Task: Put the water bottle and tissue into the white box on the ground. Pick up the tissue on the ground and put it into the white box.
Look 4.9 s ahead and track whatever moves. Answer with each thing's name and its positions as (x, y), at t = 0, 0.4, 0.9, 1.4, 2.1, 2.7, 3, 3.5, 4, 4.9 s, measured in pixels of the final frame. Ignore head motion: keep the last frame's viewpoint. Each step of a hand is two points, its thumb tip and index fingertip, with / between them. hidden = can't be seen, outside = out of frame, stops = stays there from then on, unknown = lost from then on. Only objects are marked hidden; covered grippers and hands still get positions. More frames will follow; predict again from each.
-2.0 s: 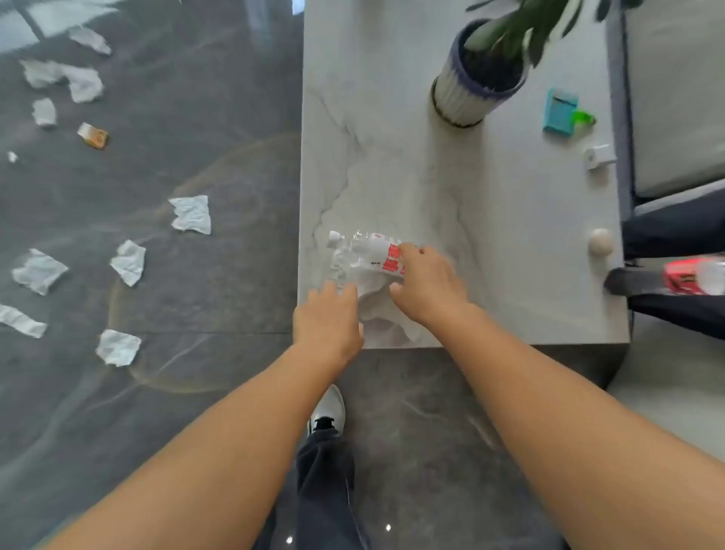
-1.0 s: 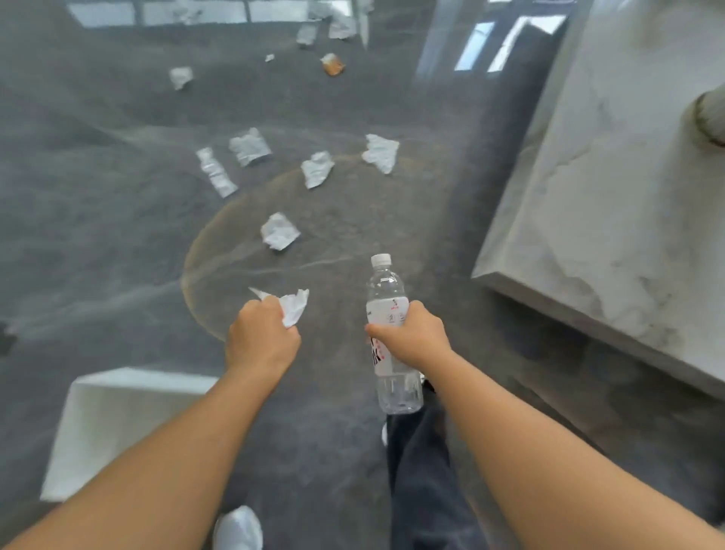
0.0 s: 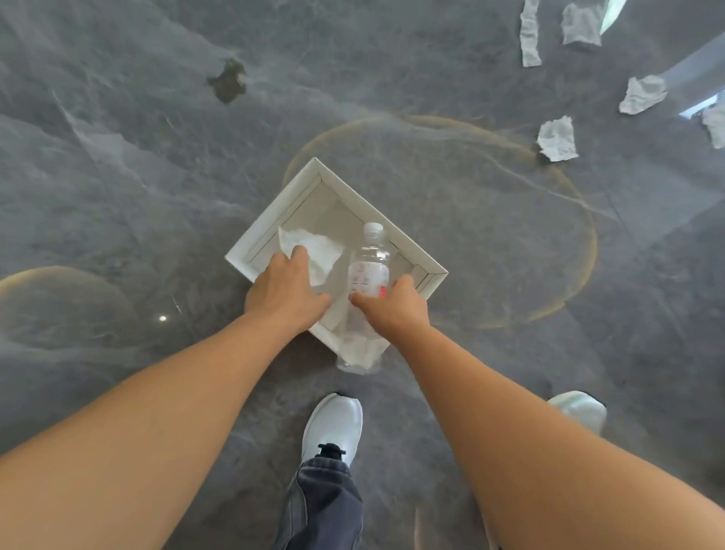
clear plastic water bottle with red and white label: (366, 297) (341, 280) stops
long narrow white tissue: (530, 32) (530, 32) (530, 32) (530, 32) (532, 24) (554, 114) (567, 208) (378, 307) hidden hidden
crumpled white tissue: (556, 138) (556, 138) (556, 138) (556, 138) (547, 132) (612, 145) (644, 221) (426, 312) (405, 280) hidden
left hand: (322, 297)/(305, 265) (367, 256)/(366, 245) outside (707, 3)/outside (523, 55)/(533, 37) (548, 106)/(541, 108) (559, 205)/(545, 205) (356, 288)/(358, 283) (336, 268)/(331, 240) outside
right hand: (353, 292)/(386, 289) (468, 276)/(484, 279) outside outside (544, 150)/(542, 132) (617, 149)/(612, 145) (655, 226)/(630, 218) (434, 320)/(422, 309) (410, 307)/(421, 270) outside

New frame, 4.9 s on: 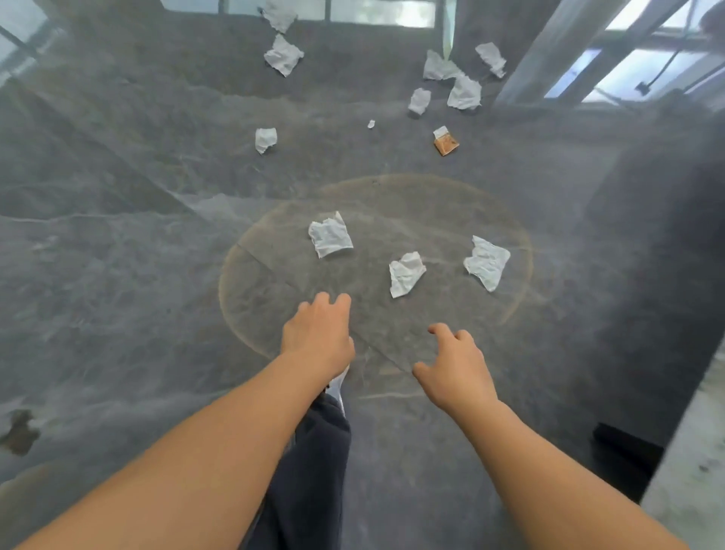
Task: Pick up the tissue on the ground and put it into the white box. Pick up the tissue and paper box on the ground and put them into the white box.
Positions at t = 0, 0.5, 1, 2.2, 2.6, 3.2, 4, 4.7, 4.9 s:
square crumpled white tissue: (330, 235) (335, 232) (337, 288) outside outside hidden hidden hidden hidden
crumpled white tissue: (406, 273) (407, 263) (393, 290) outside outside hidden hidden hidden hidden
large wrinkled white tissue: (487, 262) (487, 262) (487, 262) (487, 262) (487, 262) (487, 262) (487, 262) (481, 255) (473, 251)
left hand: (341, 329)/(341, 313) (326, 255)/(337, 232) (327, 285)/(324, 282) outside outside (377, 537)/(364, 498) (453, 216)/(445, 206) (449, 156)/(459, 143) (440, 155)/(444, 152)
right hand: (420, 360)/(430, 329) (386, 289)/(383, 268) (396, 313)/(392, 308) outside outside (502, 533)/(501, 499) (516, 248)/(527, 240) (475, 255)/(483, 252) (483, 255)/(480, 253)

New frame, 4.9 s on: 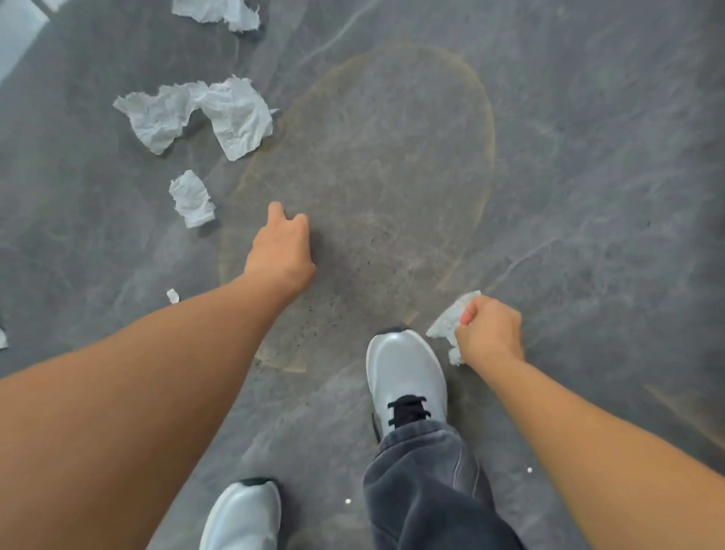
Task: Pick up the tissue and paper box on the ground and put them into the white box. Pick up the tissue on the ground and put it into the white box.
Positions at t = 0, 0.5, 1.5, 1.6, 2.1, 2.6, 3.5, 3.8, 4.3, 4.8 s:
large wrinkled white tissue: (453, 324) (408, 497) outside outside outside hidden hidden hidden hidden hidden
small crumpled white tissue: (3, 338) (3, 338) (3, 338) (3, 338) (3, 338) (3, 338) (3, 338) (3, 338) (3, 338) (43, 456)
left hand: (295, 255)/(296, 243) (290, 443)/(315, 425) outside outside outside outside outside outside (8, 528)/(17, 489) (91, 445)/(92, 436)
right hand: (473, 329)/(465, 324) (420, 514)/(415, 489) outside outside outside outside outside outside (83, 404)/(100, 371) (176, 297)/(177, 291)

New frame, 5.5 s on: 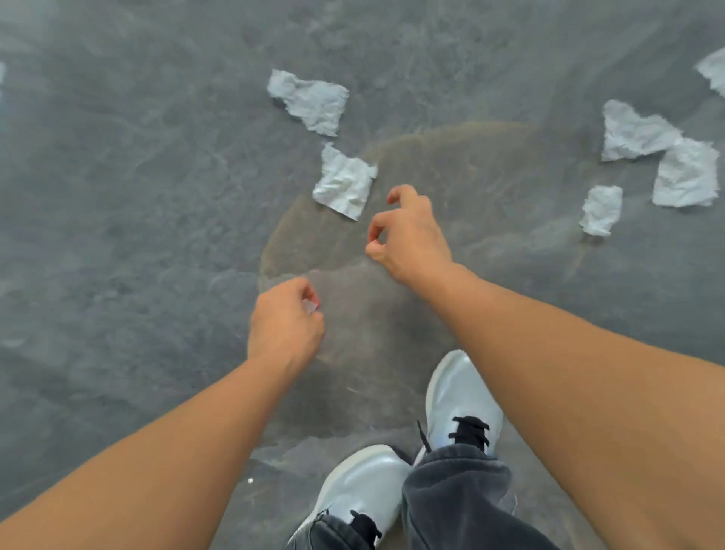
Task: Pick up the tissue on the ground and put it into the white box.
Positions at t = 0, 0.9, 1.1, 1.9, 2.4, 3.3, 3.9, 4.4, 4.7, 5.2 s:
small crumpled white tissue: (309, 304) (423, 366) (526, 438) outside hidden hidden hidden hidden hidden hidden
square crumpled white tissue: (344, 181) (546, 331) (661, 480) outside hidden hidden hidden hidden hidden hidden
small crumpled white tissue: (602, 210) (602, 210) (602, 210) (602, 210) (602, 210) (602, 210) (602, 210) (651, 290) (696, 362) outside
crumpled white tissue: (687, 174) (687, 174) (687, 174) (687, 174) (687, 174) (687, 174) (687, 174) (660, 200) (692, 242) outside
left hand: (308, 312)/(316, 308) (415, 376)/(430, 372) (514, 450)/(527, 445) outside outside outside (722, 275)/(724, 234) (578, 235)/(578, 235) (618, 231)/(614, 234) outside
right hand: (375, 247)/(374, 246) (546, 348)/(529, 351) (650, 503)/(630, 500) outside outside outside outside (669, 212)/(659, 207) (707, 263)/(692, 256) outside

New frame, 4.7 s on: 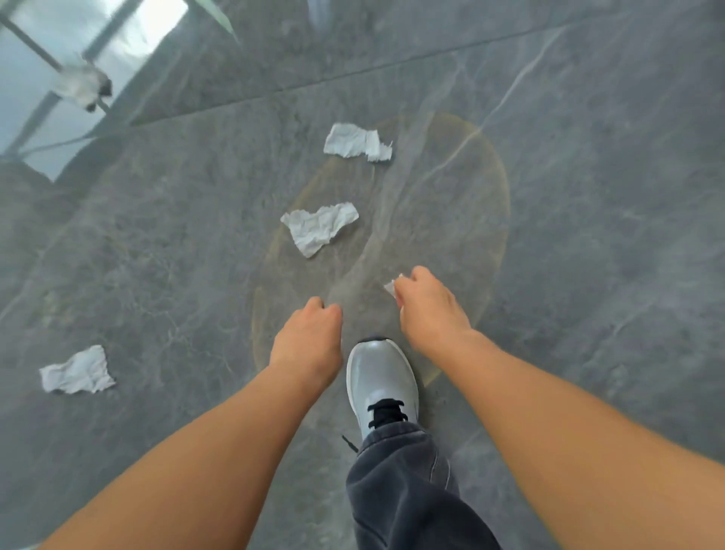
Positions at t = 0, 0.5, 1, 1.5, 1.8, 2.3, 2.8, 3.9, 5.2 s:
small crumpled white tissue: (407, 432) outside outside hidden hidden hidden hidden hidden hidden
crumpled white tissue: (393, 287) outside outside outside hidden hidden hidden hidden hidden
tapered wrinkled white tissue: (78, 372) (78, 372) (78, 372) (78, 372) (78, 372) (78, 372) (78, 372) (128, 337) outside
triangular wrinkled white tissue: (317, 227) (317, 227) (317, 227) (317, 227) (317, 227) (317, 227) (317, 227) (307, 222) outside
left hand: (326, 329)/(330, 329) outside outside outside outside outside outside (125, 333)/(122, 340) outside
right hand: (411, 297)/(405, 294) outside outside outside outside outside outside (290, 246)/(289, 242) outside

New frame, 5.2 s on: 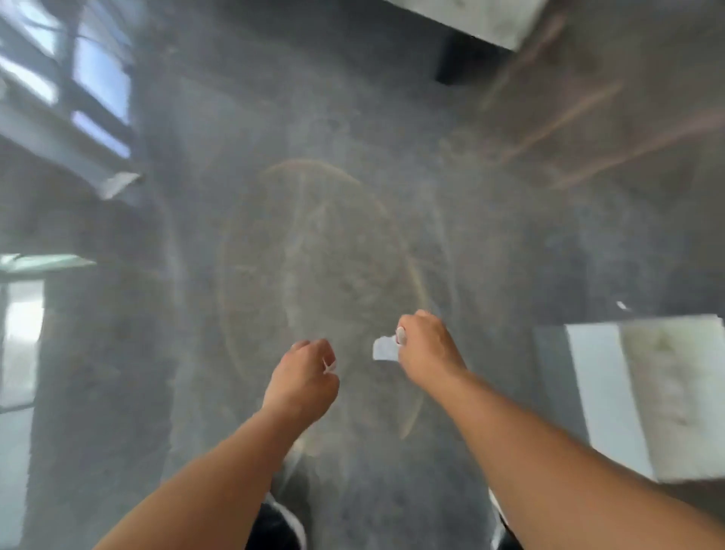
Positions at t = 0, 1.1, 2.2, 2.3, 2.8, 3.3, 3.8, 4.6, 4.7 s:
left hand: (325, 375)/(333, 366) (619, 375)/(620, 368) outside outside outside outside outside outside outside
right hand: (407, 338)/(402, 337) (705, 438)/(704, 426) outside outside outside outside outside outside outside

